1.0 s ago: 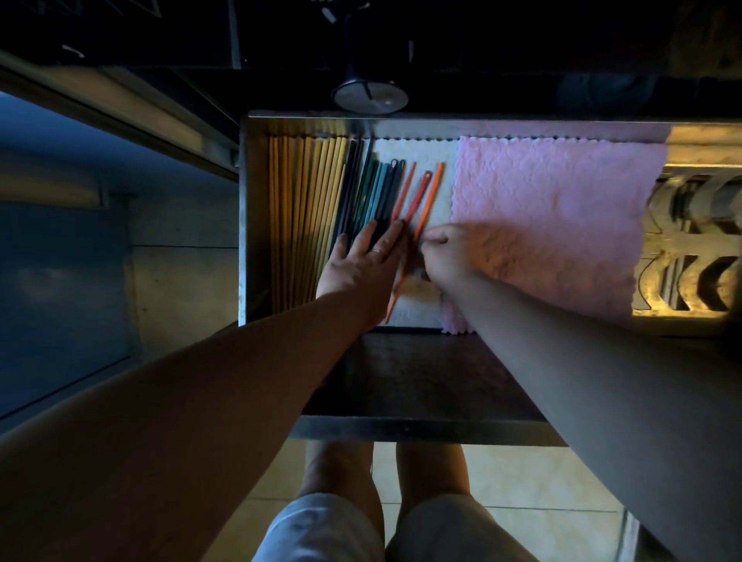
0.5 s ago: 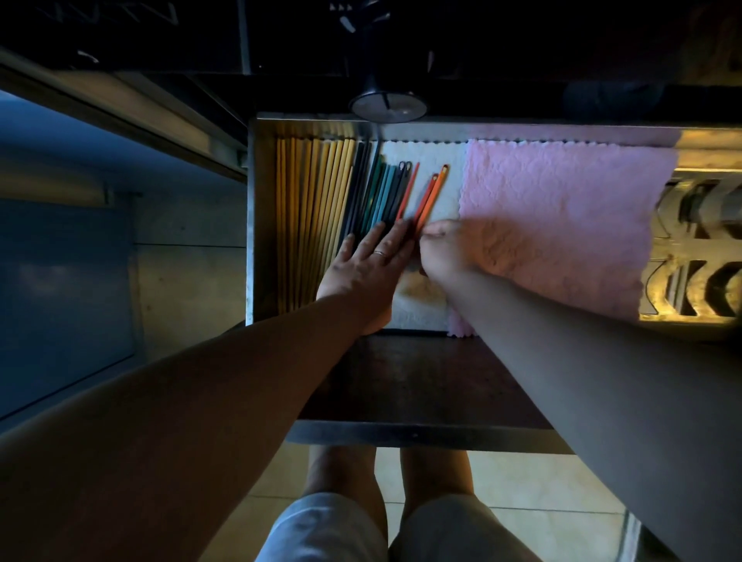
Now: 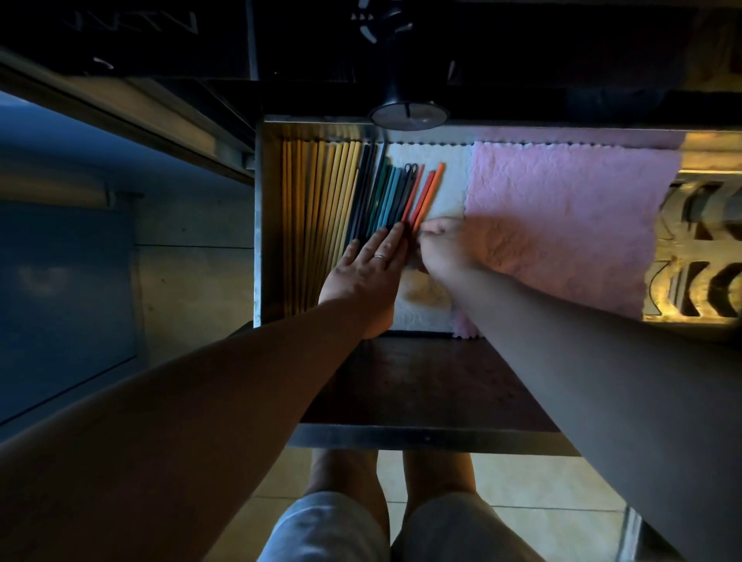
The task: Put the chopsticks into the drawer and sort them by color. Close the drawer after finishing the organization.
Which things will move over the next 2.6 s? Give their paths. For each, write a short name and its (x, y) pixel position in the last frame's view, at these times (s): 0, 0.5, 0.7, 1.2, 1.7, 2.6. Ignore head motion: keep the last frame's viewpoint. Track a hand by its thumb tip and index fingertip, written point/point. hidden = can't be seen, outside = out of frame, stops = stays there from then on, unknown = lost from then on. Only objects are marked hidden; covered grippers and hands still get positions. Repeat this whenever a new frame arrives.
red and orange chopsticks: (416, 212) (410, 215) (412, 218) (412, 229) stops
stainless steel drawer: (510, 278) (510, 278) (510, 278) (510, 278) (510, 278) (560, 216)
left hand: (381, 284)/(404, 222) (385, 297)/(401, 237) (388, 300)/(401, 241) (504, 364)/(471, 329) (561, 517)/(549, 514) (581, 350)/(605, 377)
right hand: (421, 236)/(409, 240) (414, 251)/(402, 248) (423, 257)/(414, 244) (598, 359)/(580, 333) outside/(707, 503) outside/(724, 333)

